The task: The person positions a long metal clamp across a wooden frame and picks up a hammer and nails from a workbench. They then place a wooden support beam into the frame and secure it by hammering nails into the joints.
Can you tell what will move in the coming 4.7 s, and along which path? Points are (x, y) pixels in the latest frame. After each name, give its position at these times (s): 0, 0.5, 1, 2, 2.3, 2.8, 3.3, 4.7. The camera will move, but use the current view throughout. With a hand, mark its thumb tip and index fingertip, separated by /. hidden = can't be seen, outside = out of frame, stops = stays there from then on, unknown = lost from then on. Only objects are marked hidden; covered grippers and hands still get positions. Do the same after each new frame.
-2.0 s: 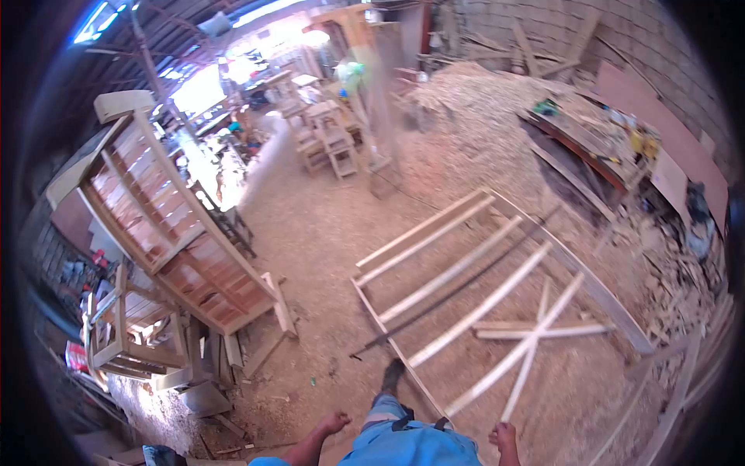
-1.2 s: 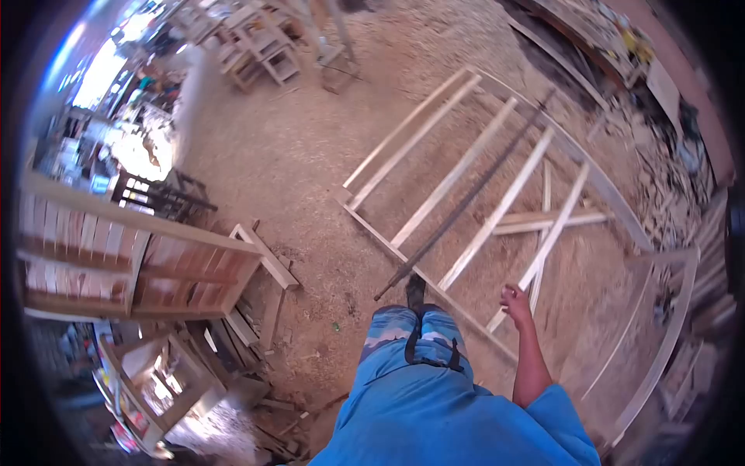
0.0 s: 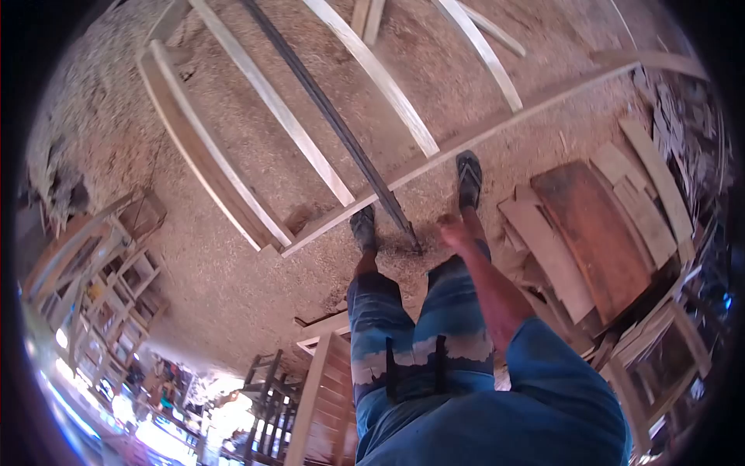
long metal bar clamp: (320, 99) (315, 102) (303, 106) (299, 116) (280, 102) (278, 76) (313, 48) outside
left hand: (363, 371)/(360, 370) (312, 358)/(304, 357) (368, 148)/(350, 159) (364, 151)/(351, 160) (367, 149)/(350, 159) (360, 146)/(343, 156) (387, 59)/(391, 75) outside
right hand: (432, 226)/(429, 229) (418, 246)/(411, 248) (411, 276)/(408, 282) (429, 257)/(403, 259) (467, 243)/(441, 236) (401, 233)/(407, 230) (512, 204)/(500, 203) (630, 86)/(619, 103)

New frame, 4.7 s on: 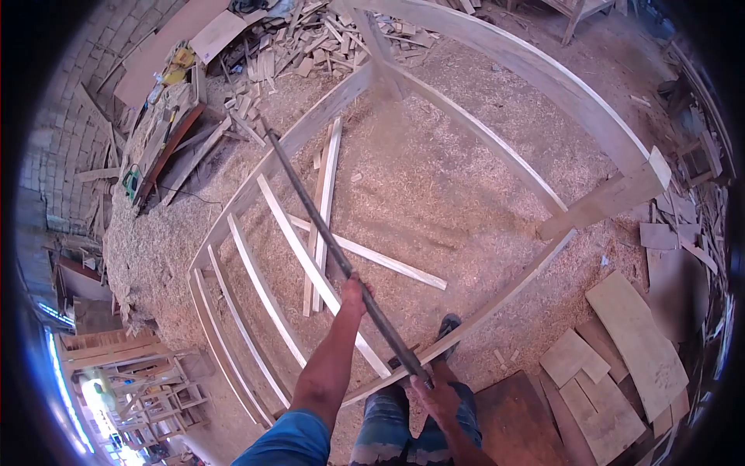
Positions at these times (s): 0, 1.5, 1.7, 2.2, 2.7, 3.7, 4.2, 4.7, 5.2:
long metal bar clamp: (332, 245) (440, 243) (434, 235) (344, 190) stops
left hand: (353, 268)/(360, 278) (453, 253)/(455, 262) (458, 262)/(452, 271) (348, 395)/(346, 395) outside outside outside outside outside
right hand: (414, 379)/(430, 384) (510, 337)/(517, 337) (508, 340)/(520, 334) (466, 408)/(466, 411) outside outside outside outside outside

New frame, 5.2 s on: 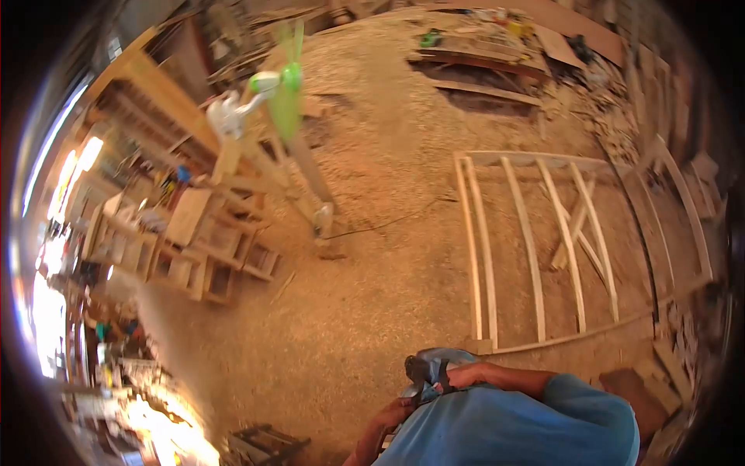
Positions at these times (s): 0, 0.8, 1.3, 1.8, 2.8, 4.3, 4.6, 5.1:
left hand: (418, 411)/(424, 410) (458, 263)/(460, 261) (470, 202)/(474, 206) (464, 144)/(464, 156) (463, 164)/(463, 168) (463, 159)/(466, 164) (457, 170)/(453, 177) (450, 177)/(448, 185)
right hand: (438, 392)/(440, 396) (474, 259)/(461, 266) (488, 205)/(481, 209) (463, 168)/(462, 172) (500, 158)/(499, 164) (475, 198)/(476, 200) (472, 197)/(470, 199) (507, 213)/(505, 219)

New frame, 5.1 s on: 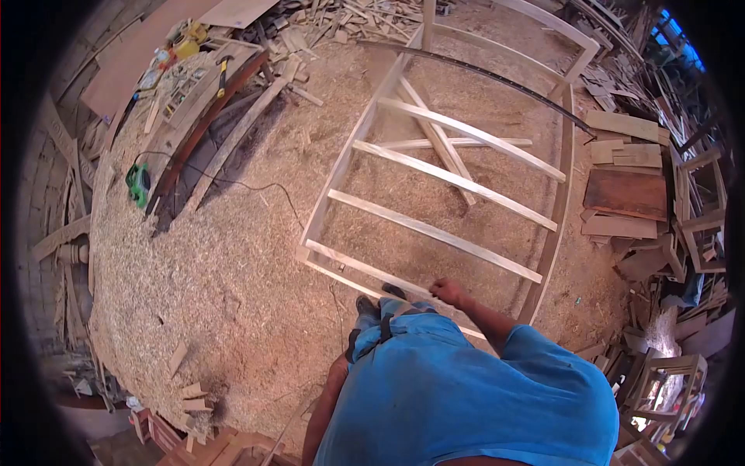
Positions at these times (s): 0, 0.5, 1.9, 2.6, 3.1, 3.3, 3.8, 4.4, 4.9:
left hand: (362, 351)/(364, 346) (360, 331)/(369, 331) (230, 298)/(238, 297) (178, 163)/(180, 167) (170, 145)/(169, 152) (172, 142)/(165, 149) (171, 140)/(168, 142) (159, 140)/(161, 137) (161, 133)/(165, 133)
right hand: (430, 289)/(432, 293) (450, 317)/(453, 322) (274, 239)/(281, 246) (292, 125)/(294, 132) (334, 179)/(336, 184) (318, 148)/(321, 154) (262, 70)/(268, 75) (291, 99)/(298, 106) (276, 100)/(283, 107)

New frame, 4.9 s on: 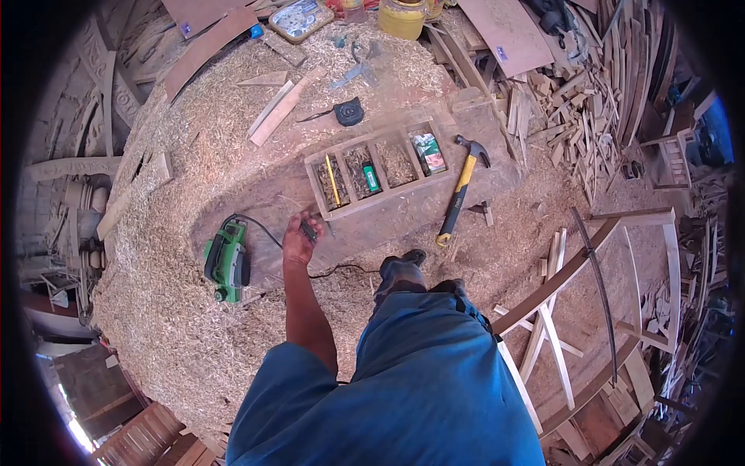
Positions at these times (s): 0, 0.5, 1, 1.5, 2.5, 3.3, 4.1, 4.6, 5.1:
yellow and black claw hammer: (461, 189) (461, 189) (461, 189) (460, 186) (497, 330) (476, 366) (490, 373) (516, 348) (555, 325)
bunch of nails: (309, 230) (309, 220) (297, 228) (315, 242) (305, 243) hidden (555, 174) (631, 156) (686, 209)
left hand: (297, 214)/(305, 215) (316, 220)/(306, 220) (301, 224)/(299, 224) (317, 230)/(317, 232) (305, 229)/(308, 226) (305, 228)/(302, 219) (565, 158)/(564, 164) (636, 149)/(639, 157) (691, 211)/(689, 215)
right hand: (497, 342)/(493, 341) (499, 339)/(495, 338) (484, 327)/(478, 329) (446, 213)/(442, 221) (491, 340)/(488, 348) (477, 372)/(472, 376) (498, 373)/(494, 374) (531, 348)/(528, 346) (572, 327)/(571, 325)

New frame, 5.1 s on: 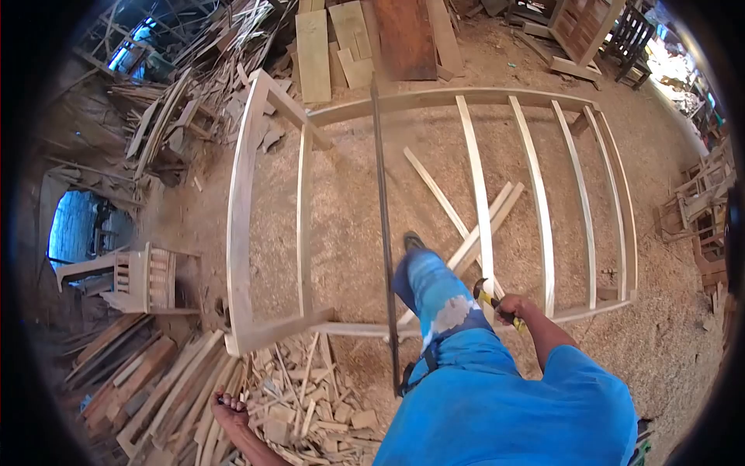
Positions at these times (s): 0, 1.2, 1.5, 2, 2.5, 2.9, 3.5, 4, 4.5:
yellow and black claw hammer: (497, 304) (420, 205) (420, 205) (420, 205) (420, 205) (420, 205) (420, 205) hidden hidden
wooden support beam: (475, 248) (478, 241) (474, 246) (465, 216) (425, 182) (432, 124) (397, 92) (341, 129) (326, 131)
left hand: (213, 391)/(219, 388) (230, 163)/(222, 170) (241, 156)/(233, 162) (234, 160)/(227, 164) (219, 168)/(214, 172) (209, 189)/(205, 193) (223, 174)/(221, 182) (302, 217)/(321, 241) (316, 164)/(331, 170)
right hand: (495, 310)/(496, 314) (465, 248)/(477, 256) (467, 248)/(473, 258) (445, 243)/(451, 243) (438, 213)/(436, 226) (437, 154)/(434, 163) (401, 32)/(395, 45) (348, 108)/(341, 124) (333, 124)/(341, 130)

